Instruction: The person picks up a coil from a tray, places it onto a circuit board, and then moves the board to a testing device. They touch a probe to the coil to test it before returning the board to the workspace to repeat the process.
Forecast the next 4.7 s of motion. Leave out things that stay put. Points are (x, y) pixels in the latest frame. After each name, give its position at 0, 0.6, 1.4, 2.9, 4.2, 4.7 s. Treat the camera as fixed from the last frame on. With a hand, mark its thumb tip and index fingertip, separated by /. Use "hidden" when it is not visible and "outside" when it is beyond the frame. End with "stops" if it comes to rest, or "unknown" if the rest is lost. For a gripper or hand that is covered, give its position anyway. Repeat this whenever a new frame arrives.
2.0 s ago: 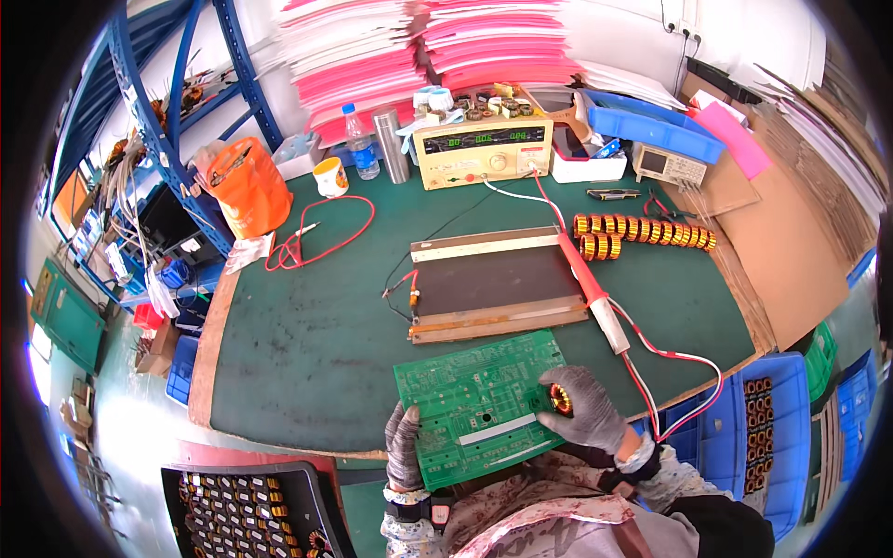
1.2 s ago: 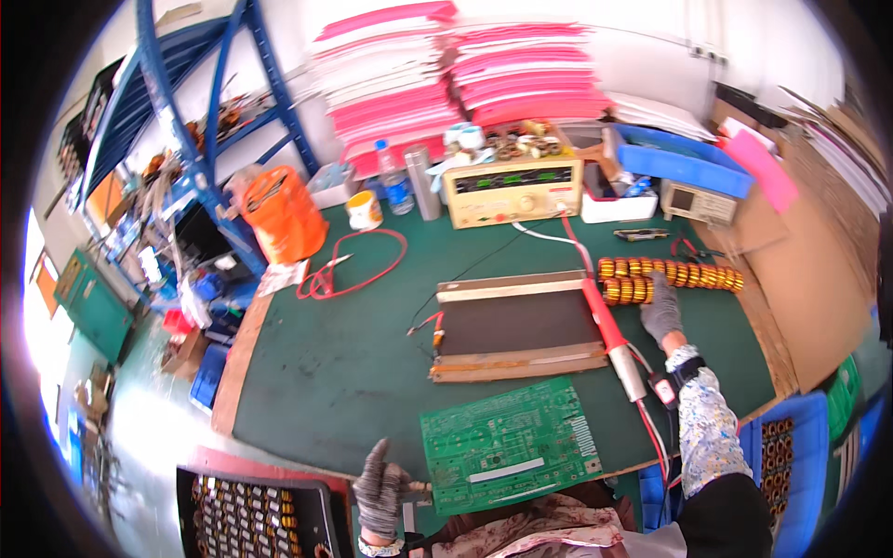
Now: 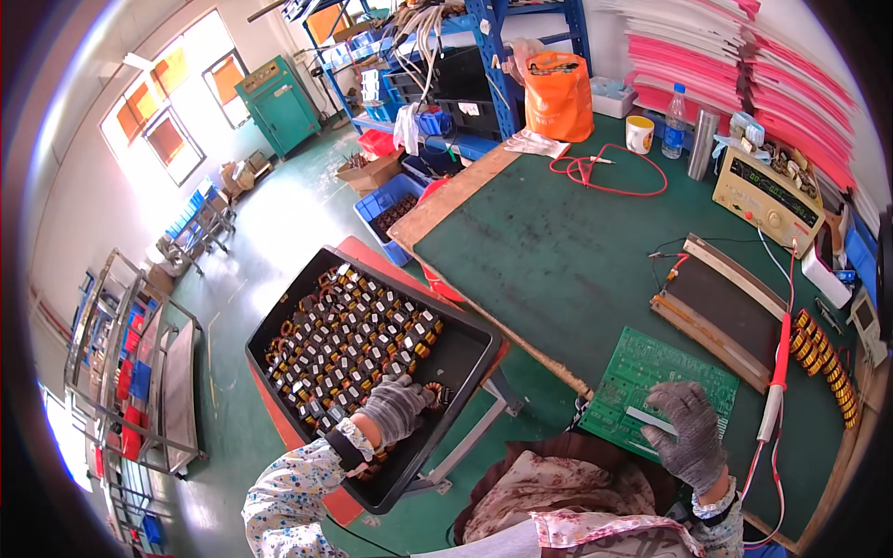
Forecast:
copper-wound yellow toroid coil: (419, 399) (554, 452) (683, 302) (676, 299) stops
copper-wound yellow toroid coil: (437, 395) (437, 395) (423, 396) (689, 306) stops
copper-wound yellow toroid coil: hidden hidden hidden hidden (523, 476) (695, 364)
left hand: (416, 422)/(428, 398) (537, 470)/(557, 430) (430, 407)/(432, 387) (413, 441)/(418, 410) (534, 492)/(545, 454) (391, 456)/(403, 427)
right hand: (649, 430)/(658, 401) (548, 471)/(525, 435) (665, 320)/(680, 283) (661, 368)/(681, 326) (537, 493)/(490, 468) (712, 381)/(695, 343)

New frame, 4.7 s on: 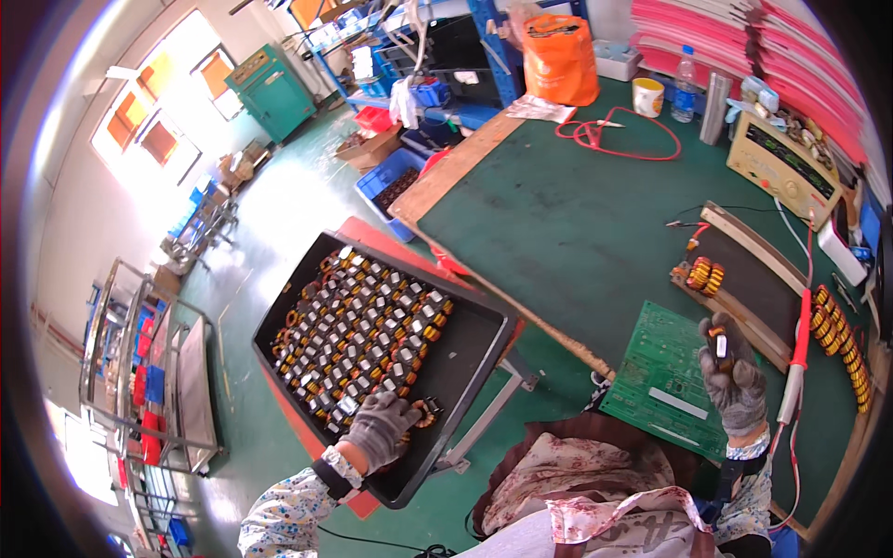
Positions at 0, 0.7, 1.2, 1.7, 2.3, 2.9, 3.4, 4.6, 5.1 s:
copper-wound yellow toroid coil: (720, 345) (712, 288) stops
copper-wound yellow toroid coil: hidden hidden hidden (428, 433) (738, 326) (727, 295) (734, 297) stops
copper-wound yellow toroid coil: (424, 413) (424, 413) (424, 413) (421, 414) (418, 416) (435, 428) (622, 412) (732, 306) (747, 306)
left hand: (405, 444)/(416, 413) (388, 448)/(389, 412) (406, 456)/(403, 420) (448, 448)/(438, 421) (421, 430)/(425, 397) (455, 442)/(446, 417) (431, 456)/(440, 420) (377, 425)/(387, 413) (540, 396)/(552, 356)
right hand: (737, 362)/(718, 319) (709, 307)/(718, 265) (706, 308)/(720, 266) (637, 390)/(641, 326) (718, 343)/(736, 306) (699, 325)/(722, 277) (625, 438)/(599, 405) (724, 321)/(739, 286) (646, 371)/(632, 350)

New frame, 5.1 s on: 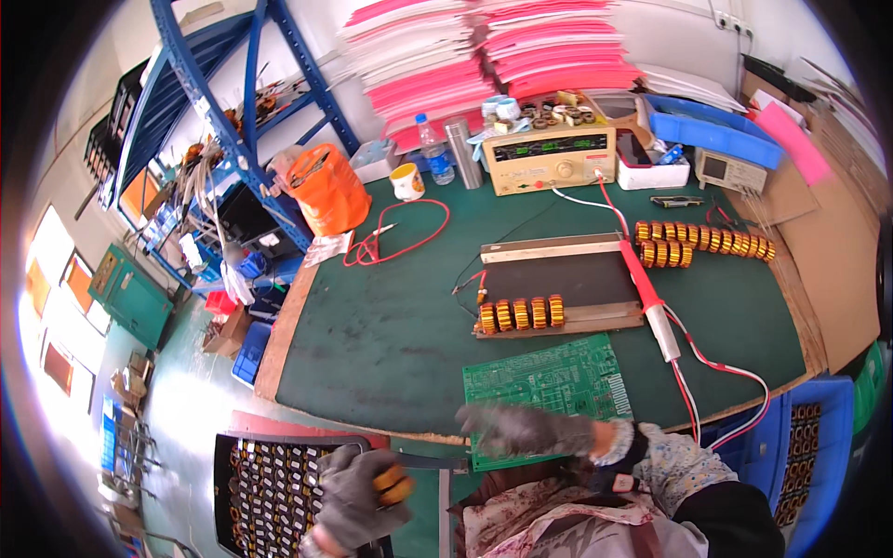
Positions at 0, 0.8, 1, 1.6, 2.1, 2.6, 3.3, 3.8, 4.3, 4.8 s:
copper-wound yellow toroid coil: (389, 477) (563, 311) stops
copper-wound yellow toroid coil: (398, 492) (486, 403) (490, 401) (590, 344) (591, 309) stops
copper-wound yellow toroid coil: hidden hidden hidden hidden hidden hidden hidden (371, 514) (471, 458) (616, 336)
copper-wound yellow toroid coil: hidden hidden hidden hidden hidden (322, 459) (353, 460) stops
left hand: (405, 491)/(392, 460) (497, 412)/(488, 388) (496, 411)/(489, 387) (526, 423)/(499, 380) (432, 474)/(425, 460) (344, 477)/(313, 459) (378, 485)/(346, 455) (371, 517)/(370, 495) (451, 500)/(444, 470) (361, 477)/(348, 455)
right hand: (484, 425)/(469, 415) (573, 334)/(566, 304) (567, 331)/(559, 294) (573, 363)/(572, 334) (596, 331)/(588, 283) (614, 373)/(611, 328) (603, 409)/(598, 376) (575, 433)/(567, 404) (464, 507)/(430, 471) (633, 337)/(611, 316)

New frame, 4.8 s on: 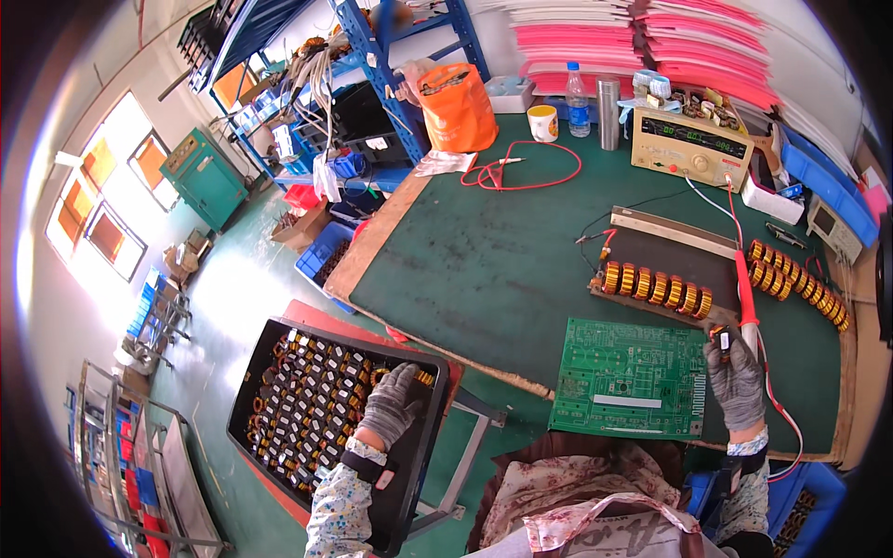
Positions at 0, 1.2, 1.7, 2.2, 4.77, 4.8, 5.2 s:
red and white test probe: (748, 310) (748, 310) (748, 310) (745, 313) (737, 402) stops
copper-wound yellow toroid coil: (721, 339) (715, 308) stops
copper-wound yellow toroid coil: (423, 377) (642, 412) (717, 314) (724, 311) stops
left hand: (418, 397)/(414, 371) (616, 411)/(646, 385) (569, 400)/(564, 371) (529, 399)/(527, 375) (570, 372)/(574, 362) (567, 372)/(567, 360) (566, 374)/(561, 361)
right hand: (738, 346)/(721, 319) (623, 435)/(622, 373) (708, 329)/(725, 286) (725, 354)/(753, 322) (718, 456)/(743, 421) stops

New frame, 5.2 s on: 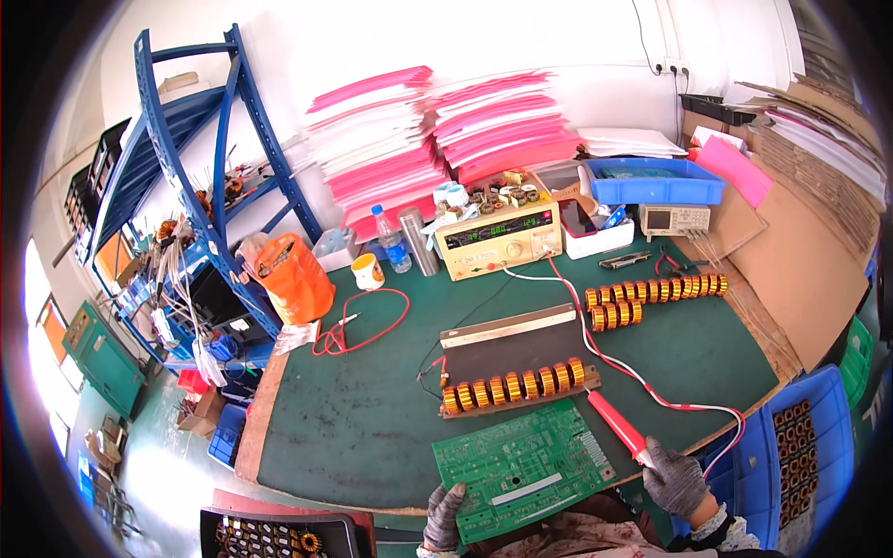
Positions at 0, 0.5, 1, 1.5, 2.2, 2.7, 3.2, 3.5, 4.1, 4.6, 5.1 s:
red and white test probe: (628, 434) (630, 437) (622, 374) (604, 362) stops
copper-wound yellow toroid coil: (562, 377) (562, 377) (562, 377) (562, 377) (562, 377) (562, 377) (562, 377) (562, 377) (580, 391) (584, 446) (640, 339)
copper-wound yellow toroid coil: (576, 371) (576, 371) (576, 371) (576, 372) (591, 444) (579, 458) (653, 313) stops
left hand: (455, 489)/(452, 478) (454, 488)/(473, 476) (456, 484)/(467, 473) stops
right hand: (648, 475)/(654, 439) (649, 474)/(655, 438) (630, 420)/(647, 377) (575, 386)/(569, 354) (579, 445)/(582, 436) (574, 478)/(569, 448) (645, 327)/(652, 299) (646, 325)/(654, 290) (575, 410)/(575, 380) (578, 453)/(579, 438) (635, 357)/(638, 328)

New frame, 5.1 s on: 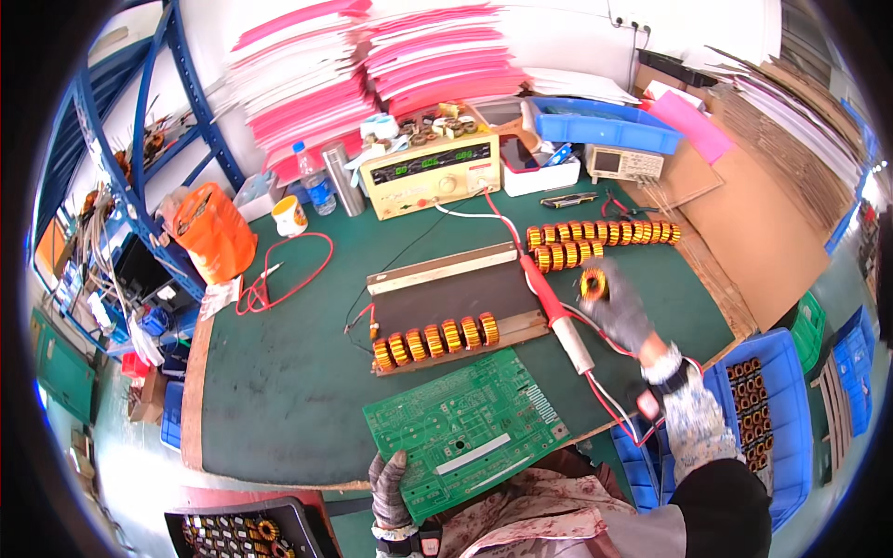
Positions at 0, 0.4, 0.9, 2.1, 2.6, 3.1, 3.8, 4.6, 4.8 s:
copper-wound yellow toroid coil: (470, 332) (470, 332) (470, 332) (470, 332) (470, 332) (470, 332) (549, 395) (603, 288) (645, 255)
copper-wound yellow toroid coil: (488, 328) (488, 328) (490, 330) (537, 412) (624, 256) stops
copper-wound yellow toroid coil: (592, 285) (605, 251) stops
right hand: (586, 303)/(588, 273) (604, 267)/(607, 236) (496, 348)/(489, 309) (532, 429)/(527, 397) (621, 269)/(625, 241) (566, 299)/(566, 258) (538, 395)/(538, 388) (591, 305)/(601, 273) (633, 264)/(642, 239)

